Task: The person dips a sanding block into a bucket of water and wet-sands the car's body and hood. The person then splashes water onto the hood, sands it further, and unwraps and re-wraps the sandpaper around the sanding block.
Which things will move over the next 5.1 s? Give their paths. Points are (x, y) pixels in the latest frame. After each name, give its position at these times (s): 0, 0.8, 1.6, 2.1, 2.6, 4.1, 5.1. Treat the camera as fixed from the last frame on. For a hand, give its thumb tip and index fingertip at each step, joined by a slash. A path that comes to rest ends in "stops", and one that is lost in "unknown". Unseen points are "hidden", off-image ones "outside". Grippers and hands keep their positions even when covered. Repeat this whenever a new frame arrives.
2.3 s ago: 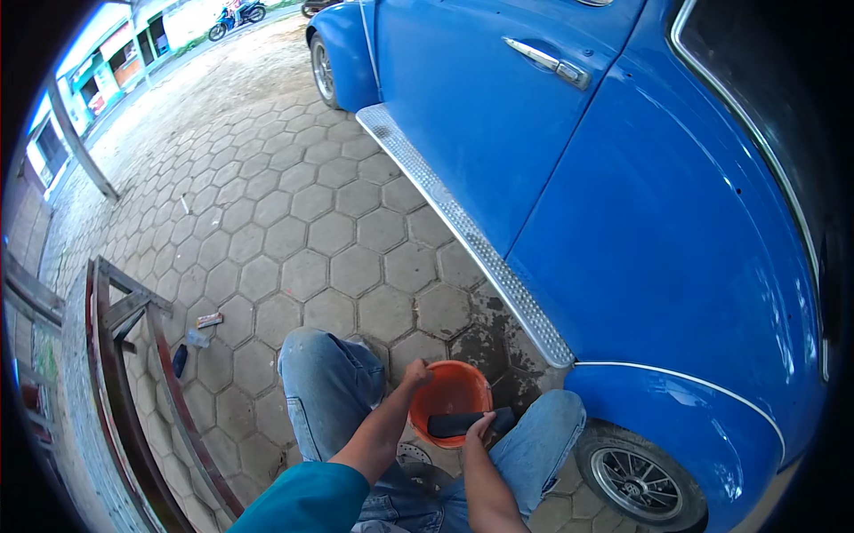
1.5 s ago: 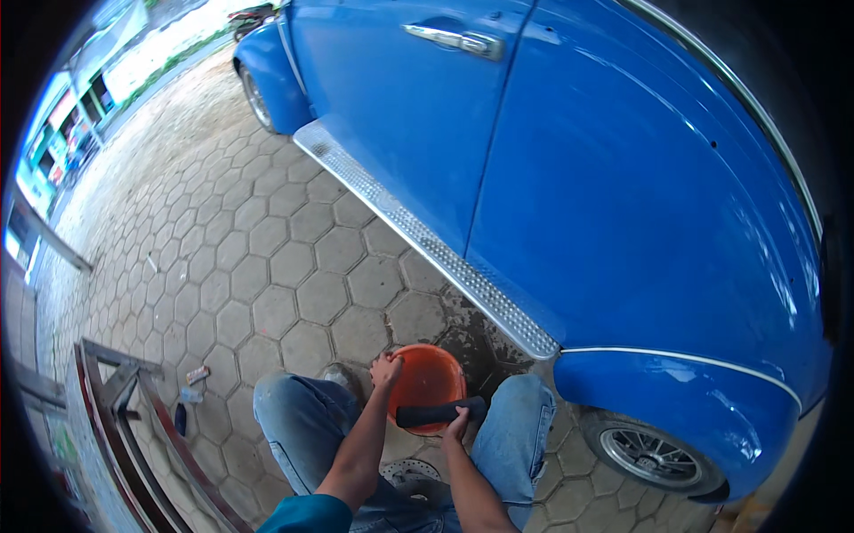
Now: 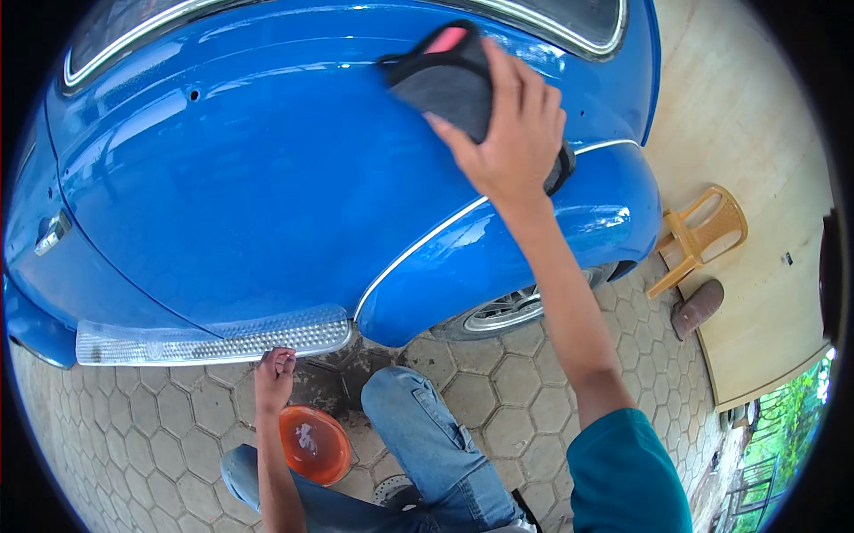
orange plastic bucket: (314, 445) (314, 445) (314, 445) (314, 445) (314, 445) (309, 447) (278, 485)
sanding block wrapped in dark sandpaper: (470, 104) (276, 379) (203, 320) (131, 306) (271, 301) (336, 427) (317, 431)
left hand: (289, 358)/(289, 352) (265, 416)/(255, 416) (215, 466)/(206, 466) (200, 479)/(197, 479) (198, 468)/(195, 469) (298, 451)/(301, 458) (280, 502)/(286, 504)
right hand: (429, 119)/(485, 46) (253, 383)/(259, 339) (189, 336)/(170, 333) (123, 325)/(107, 322) (264, 323)/(242, 323) (316, 402)/(335, 399) (285, 390)/(306, 401)

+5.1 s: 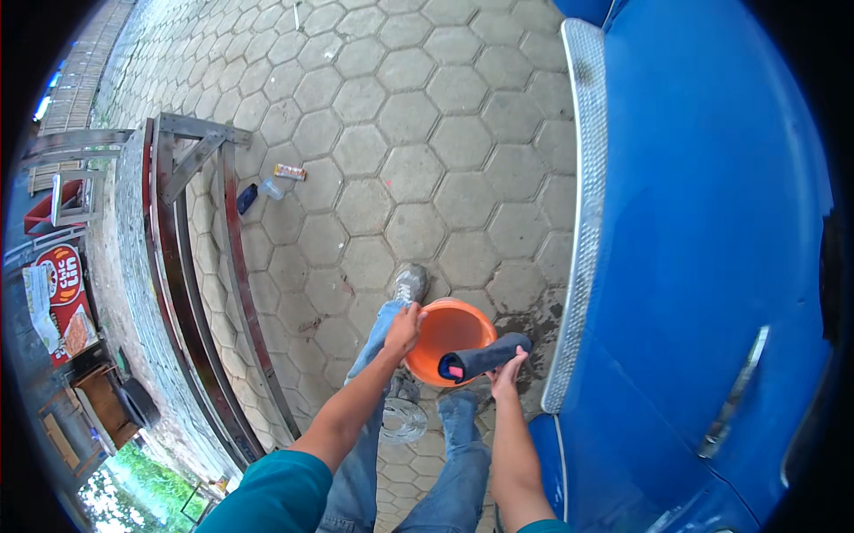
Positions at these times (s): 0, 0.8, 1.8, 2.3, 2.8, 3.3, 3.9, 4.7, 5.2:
orange plastic bucket: (448, 341) (369, 276) outside hidden hidden hidden hidden outside outside
sanding block wrapped in dark sandpaper: (484, 357) (478, 283) hidden hidden hidden hidden hidden outside outside
left hand: (423, 313)/(418, 310) (302, 211)/(300, 224) outside unknown
right hand: (528, 350)/(510, 346) (576, 232)/(517, 260) unknown

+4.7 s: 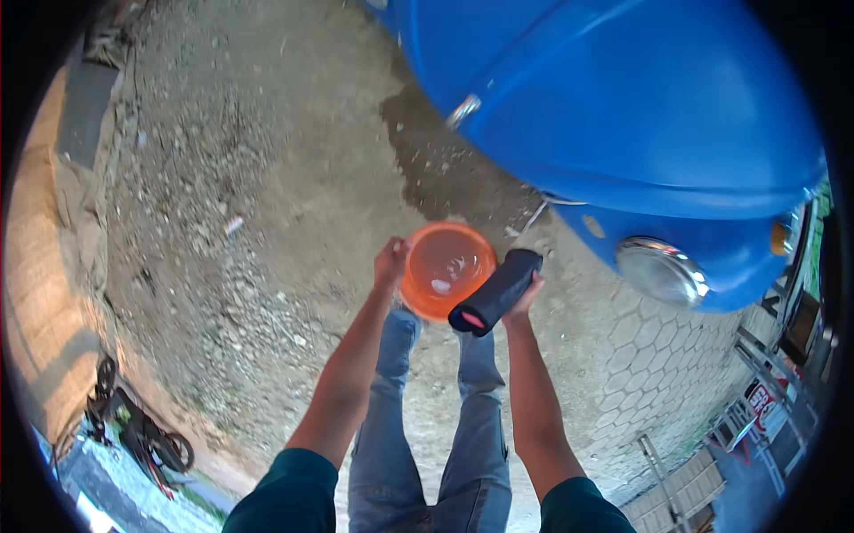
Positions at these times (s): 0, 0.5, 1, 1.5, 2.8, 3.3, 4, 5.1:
orange plastic bucket: (446, 270) (437, 244) stops
sanding block wrapped in dark sandpaper: (496, 292) (481, 262) (446, 291) (441, 273) (435, 252) (435, 250) (440, 261) (449, 291)
left hand: (410, 242)/(406, 245) (404, 224)/(401, 218) (422, 247)/(428, 247) (437, 246)/(439, 246) (441, 249)/(421, 235) (428, 241)/(420, 239) (442, 266)/(445, 252) (444, 239)/(438, 227)
right hand: (538, 270)/(514, 258) (513, 237)/(490, 231) (463, 262)/(441, 262) (448, 249)/(445, 258) (439, 257)/(442, 261) (432, 245)/(449, 255) (445, 247)/(451, 262) (464, 266)/(463, 277)

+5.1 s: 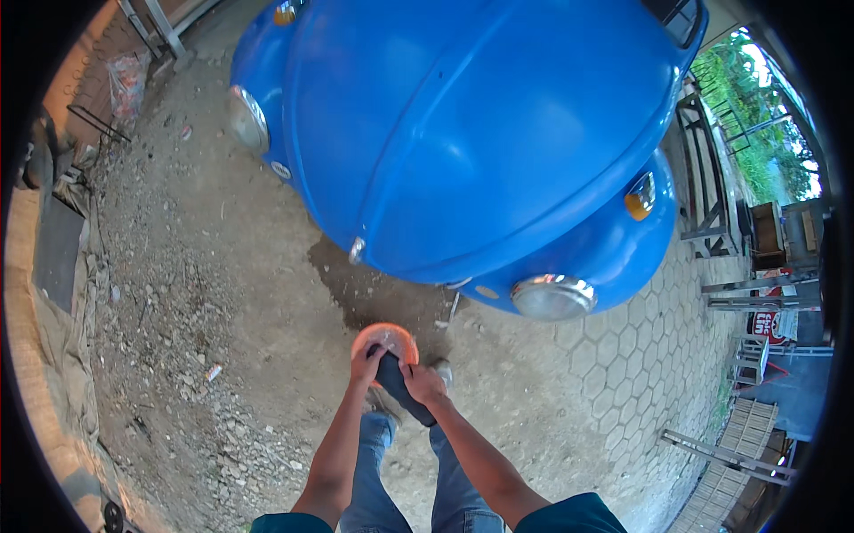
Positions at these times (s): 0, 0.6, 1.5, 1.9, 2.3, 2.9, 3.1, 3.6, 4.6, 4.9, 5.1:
sanding block wrapped in dark sandpaper: (400, 384) (535, 183) (565, 39) (633, 96) (600, 24) (655, 92) (663, 81) (566, 48) (639, 115) (634, 123) (634, 121)
left hand: (384, 347)/(378, 339) (514, 126)/(499, 127) (533, 62)/(522, 40) (534, 67)/(521, 45) (537, 75)/(523, 53) (531, 71)/(516, 49) (531, 70)/(514, 49) (527, 66)/(512, 45) (524, 71)/(515, 46) (531, 52)/(520, 30) (566, 21)/(556, 2)
right hand: (403, 361)/(409, 371) (513, 204)/(541, 158) (558, 28)/(569, 19) (621, 86)/(638, 89) (583, 12)/(603, 16) (640, 75)/(659, 84) (650, 62)/(670, 75) (542, 40)/(556, 25) (616, 98)/(639, 101) (618, 106)/(644, 115) (617, 104)/(642, 114)

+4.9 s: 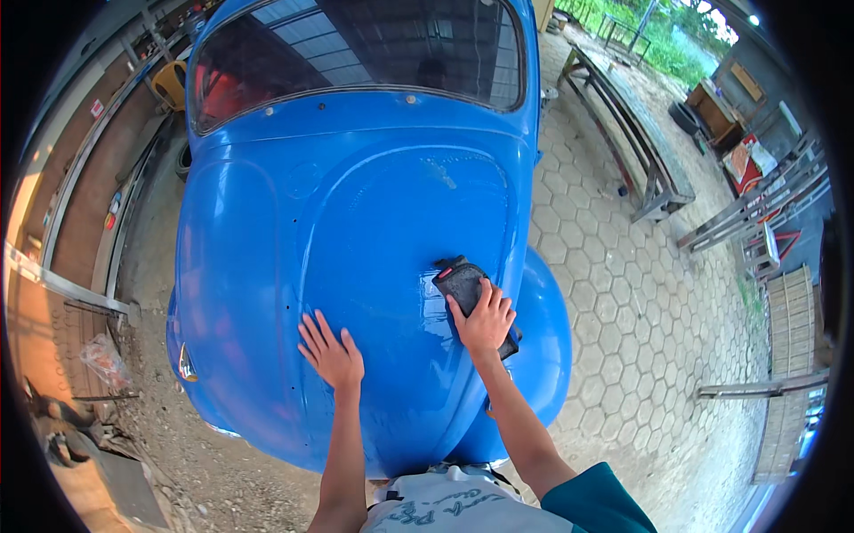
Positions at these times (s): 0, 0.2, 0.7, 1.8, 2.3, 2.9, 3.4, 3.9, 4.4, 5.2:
sanding block wrapped in dark sandpaper: (475, 306) (472, 311) (468, 317) (464, 307) (389, 251) (477, 167) (473, 240) (429, 279) (435, 243) (398, 257)
left hand: (341, 326)/(319, 306) (352, 231)/(332, 208) (390, 190)/(382, 163) (486, 203)/(484, 179) (315, 325)/(296, 304) (321, 327)/(300, 306) (319, 316)/(301, 293) (323, 302)/(304, 280) (334, 354)/(311, 334) (343, 358)/(326, 337)
right hand: (451, 299)/(486, 280) (447, 305)/(481, 287) (441, 316)/(476, 298) (435, 300)/(465, 281) (367, 274)/(360, 239) (456, 179)/(469, 149) (450, 248)/(468, 214) (409, 284)/(426, 246) (402, 252)/(424, 220) (370, 255)/(393, 225)

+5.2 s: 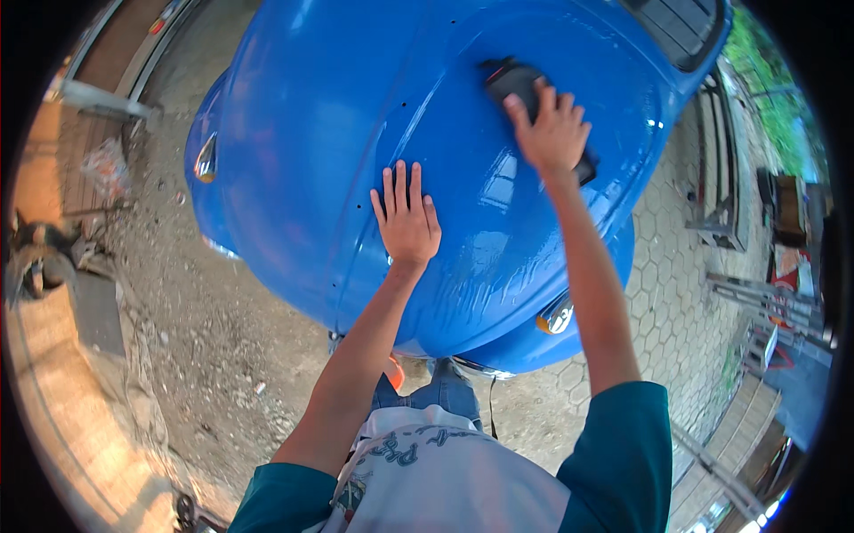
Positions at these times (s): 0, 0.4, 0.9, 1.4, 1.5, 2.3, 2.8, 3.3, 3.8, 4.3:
sanding block wrapped in dark sandpaper: (538, 120) (524, 174) (511, 181) (639, 135) (637, 117) (488, 63) (435, 166) (429, 168) (481, 25) (458, 61)
left hand: (426, 196)/(416, 165) (448, 212)/(438, 174) (429, 120)/(440, 91) unknown
right hand: (511, 103)/(545, 89) (504, 159)/(544, 151) (493, 161)/(535, 154) (637, 105)/(658, 125) (633, 91)/(656, 108) (465, 36)/(479, 36) (413, 142)/(431, 135) (393, 171)/(427, 142) (477, 23)/(509, 19) (463, 51)/(490, 50)

